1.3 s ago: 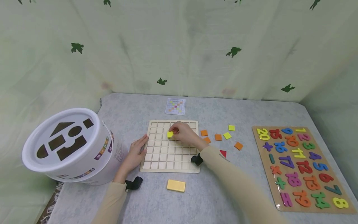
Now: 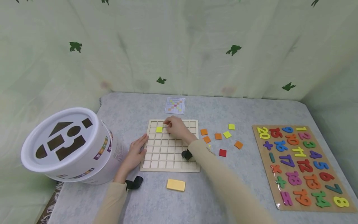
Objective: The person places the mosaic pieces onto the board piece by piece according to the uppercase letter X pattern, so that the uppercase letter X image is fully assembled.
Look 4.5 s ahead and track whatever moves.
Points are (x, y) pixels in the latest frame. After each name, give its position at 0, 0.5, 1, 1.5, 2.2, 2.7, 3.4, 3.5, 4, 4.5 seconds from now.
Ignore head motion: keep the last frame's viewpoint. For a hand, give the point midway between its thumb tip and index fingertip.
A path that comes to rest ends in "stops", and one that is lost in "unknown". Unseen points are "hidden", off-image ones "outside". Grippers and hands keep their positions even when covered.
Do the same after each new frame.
orange square mosaic tile: (204, 132) (204, 132) (204, 133) (202, 131) (186, 129) stops
yellow square mosaic tile: (209, 146) (209, 146) (209, 146) (209, 146) (209, 146) (209, 146) (206, 148) (206, 148) (192, 142) (173, 136)
right hand: (161, 126) (197, 127) (199, 132) (197, 131) (181, 130) (188, 129) (202, 149) (202, 149) (187, 143) (168, 136)

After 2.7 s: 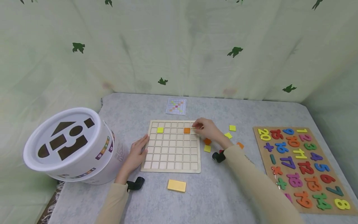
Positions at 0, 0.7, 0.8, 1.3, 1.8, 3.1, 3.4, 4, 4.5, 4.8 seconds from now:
yellow square mosaic tile: (208, 149) (207, 148) (207, 148) (193, 143) (174, 136) (166, 136) stops
orange square mosaic tile: (219, 137) (219, 137) (219, 137) (219, 137) (219, 137) hidden (219, 137) (214, 135) (187, 135) (181, 135)
right hand: (189, 130) (203, 150) (202, 150) (188, 143) (169, 137) (195, 132) (211, 135) (207, 136) (181, 135) (175, 136)

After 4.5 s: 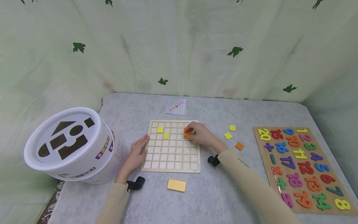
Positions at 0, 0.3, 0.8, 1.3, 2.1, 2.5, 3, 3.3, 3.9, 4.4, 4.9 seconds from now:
orange square mosaic tile: (187, 134) (181, 135) stops
red square mosaic tile: (223, 153) (223, 153) (223, 153) (223, 153) (223, 153) (221, 151) (197, 144) (182, 142) (172, 143) stops
right hand: (181, 135) (175, 136) (175, 136) (202, 132) (217, 152) (215, 151) (191, 145) (176, 143) (167, 143) (181, 139) (204, 140)

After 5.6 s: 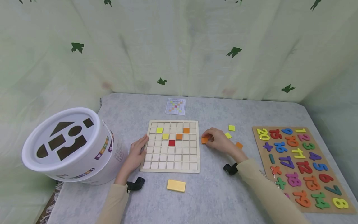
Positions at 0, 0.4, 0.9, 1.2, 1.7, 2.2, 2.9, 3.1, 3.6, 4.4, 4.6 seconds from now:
orange square mosaic tile: (205, 140) (181, 144) (164, 150) stops
yellow square mosaic tile: (228, 135) (228, 135) (228, 135) (228, 135) (228, 135) (227, 136) (211, 136) (196, 142) (179, 150) stops
right hand: (199, 141) (176, 144) (159, 150) (160, 149) (196, 136) (221, 135) (206, 138) (191, 143) (175, 150) (178, 150) (190, 144)

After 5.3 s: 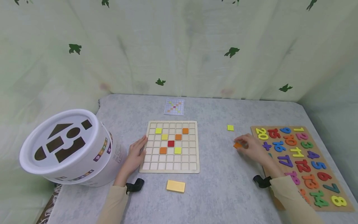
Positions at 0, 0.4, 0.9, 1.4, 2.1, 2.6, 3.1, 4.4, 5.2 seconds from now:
orange square mosaic tile: (238, 145) (233, 144) (203, 147) (170, 152) (155, 159) stops
yellow square mosaic tile: (230, 128) (230, 128) (230, 128) (230, 128) (230, 128) (230, 128) (230, 128) (216, 133) hidden
right hand: (231, 145) (225, 145) (196, 148) (164, 154) (150, 159) (150, 158) (193, 135) (211, 133) unknown

